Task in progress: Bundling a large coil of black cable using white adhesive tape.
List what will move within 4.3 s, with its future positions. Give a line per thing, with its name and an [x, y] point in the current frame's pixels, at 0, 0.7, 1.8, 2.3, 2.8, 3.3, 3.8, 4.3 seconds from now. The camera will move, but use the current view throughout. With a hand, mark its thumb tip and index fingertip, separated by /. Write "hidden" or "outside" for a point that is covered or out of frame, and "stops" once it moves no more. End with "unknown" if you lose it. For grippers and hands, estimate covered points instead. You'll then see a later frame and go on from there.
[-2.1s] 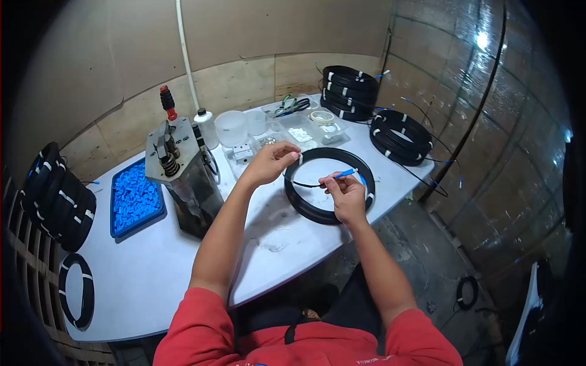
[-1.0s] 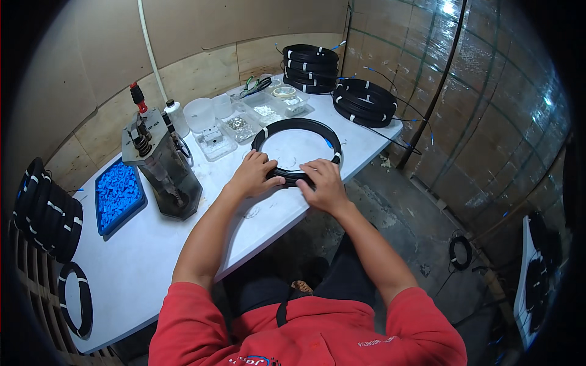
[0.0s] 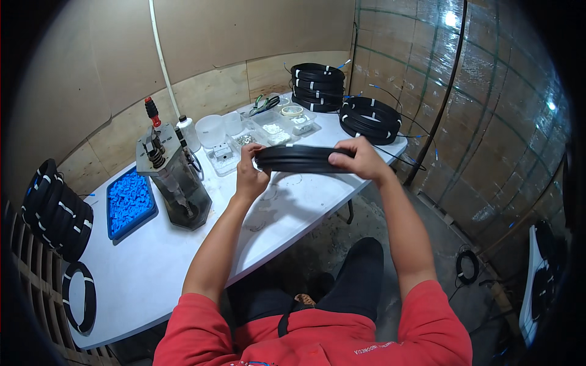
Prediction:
large black cable coil: [304, 159] [307, 149] [305, 141] [301, 140] [304, 144] stops
left hand: [270, 162]/[262, 146] [260, 128]/[267, 128] [276, 148]/[262, 124] [270, 124]/[273, 134] [274, 129]/[273, 142] [277, 136]/[274, 140] [292, 128]/[282, 120] [297, 129]/[286, 122]
right hand: [329, 162]/[336, 164] [318, 129]/[317, 110] [334, 108]/[336, 108] [345, 100]/[348, 99] [333, 118]/[343, 120] [318, 123]/[315, 113] [320, 125]/[320, 115] [325, 120]/[328, 114]

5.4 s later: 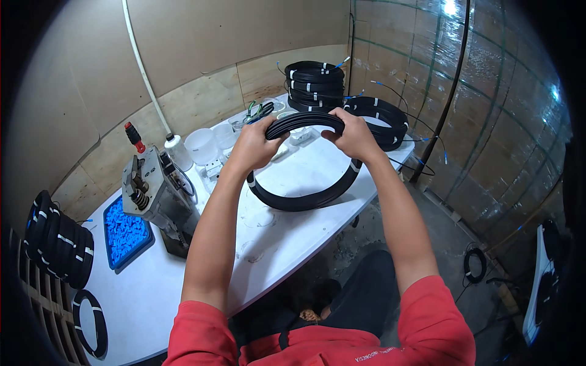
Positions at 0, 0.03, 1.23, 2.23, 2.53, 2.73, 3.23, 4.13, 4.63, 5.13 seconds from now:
large black cable coil: [304, 162] [304, 162] [297, 166] [287, 162] [287, 162] [285, 163] [286, 166] [286, 164] [297, 172] [297, 170]
left hand: [286, 135]/[278, 128] [286, 135]/[278, 128] [274, 148]/[265, 147] [266, 137]/[258, 137] [267, 137]/[259, 136] [266, 146]/[254, 143] [268, 143]/[260, 142] [264, 142]/[267, 125] [254, 170]/[265, 150] [254, 173]/[265, 152]
right hand: [323, 135]/[328, 117] [323, 135]/[328, 118] [315, 144]/[315, 131] [303, 132]/[301, 124] [306, 132]/[303, 125] [309, 133]/[301, 124] [312, 139]/[302, 127] [303, 142]/[287, 115] [306, 128]/[303, 121] [301, 129]/[297, 125]

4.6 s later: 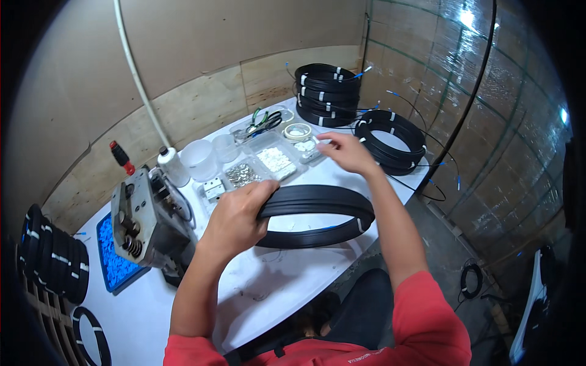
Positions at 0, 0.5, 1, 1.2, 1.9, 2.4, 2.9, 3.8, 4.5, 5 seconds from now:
white adhesive tape roll: [298, 131] [298, 132] [300, 120] [302, 123] [275, 139] [287, 136] [284, 145] [301, 138] [288, 143] [284, 142]
left hand: [260, 211]/[272, 188] [259, 213]/[272, 191] [268, 203]/[282, 182] [277, 194]/[292, 170] [280, 191]/[291, 169] [280, 191]/[289, 169] [287, 188]/[299, 165] [291, 183]/[303, 164] stops
right hand: [316, 151]/[313, 140] [307, 143]/[303, 138] [299, 117]/[298, 120] [307, 105]/[300, 113] [284, 143]/[282, 120] [295, 119]/[298, 101] [297, 134]/[300, 110] [310, 122]/[308, 109] [301, 141]/[303, 134] [302, 148]/[302, 141]

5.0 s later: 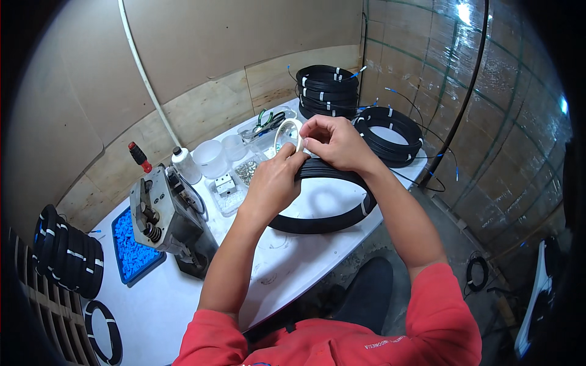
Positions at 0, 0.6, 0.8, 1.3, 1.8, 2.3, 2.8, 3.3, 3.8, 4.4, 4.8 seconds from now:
white adhesive tape roll: [288, 138] [289, 138] [291, 139] [297, 140] [302, 142] [299, 142] [301, 139] [296, 136] [295, 138] [306, 119] [335, 108]
right hand: [304, 143]/[304, 137] [306, 145]/[308, 135] [306, 139]/[307, 132] [307, 142]/[308, 138] [312, 136]/[314, 132] [309, 145]/[316, 141] [340, 114]/[338, 116] [312, 145]/[298, 135] [303, 142]/[294, 141] [325, 113]/[308, 118] [341, 97]/[323, 95]

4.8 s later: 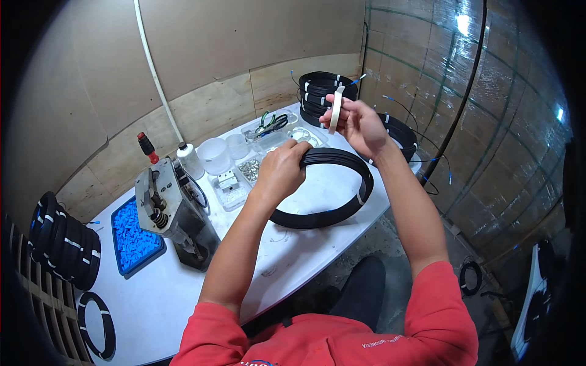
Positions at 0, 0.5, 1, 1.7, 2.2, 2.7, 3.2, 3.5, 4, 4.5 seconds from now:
white adhesive tape roll: [336, 111] [347, 120] [341, 134] [332, 130] [334, 130] [331, 131] [332, 167] [320, 187] [315, 176] [309, 167]
left hand: [296, 165]/[307, 151] [299, 158]/[300, 135] [298, 159]/[306, 122] [299, 159]/[309, 129] [307, 158]/[311, 134] [301, 156]/[312, 137] [298, 155]/[305, 141] [304, 153]/[305, 139] [306, 155]/[309, 142] [311, 157]/[307, 148]
right hand: [342, 100]/[325, 99] [345, 97]/[341, 96] [322, 114]/[327, 117] [312, 117]/[317, 118] [316, 115]/[320, 116] [317, 114]/[320, 117] [322, 140]/[328, 143] [314, 162]/[316, 164] [312, 159]/[310, 156] [315, 173]/[321, 176]

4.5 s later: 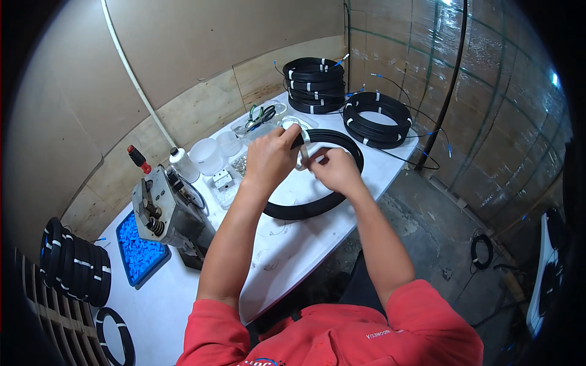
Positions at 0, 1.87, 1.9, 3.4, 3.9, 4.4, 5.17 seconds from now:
white adhesive tape roll: [301, 155] [307, 146] [311, 156] [313, 180] [318, 187] [320, 165] [304, 171]
left hand: [301, 144]/[296, 135] [296, 143]/[288, 136] [296, 142]/[288, 135] [296, 141]/[291, 134] [298, 143]/[294, 136] [303, 143]/[281, 136] [303, 158]/[288, 141]
right hand: [308, 159]/[315, 162] [314, 173]/[312, 135] [314, 185]/[314, 157] [309, 146]/[306, 157] [304, 167]/[311, 171] [312, 164]/[332, 123] [308, 156]/[317, 128]

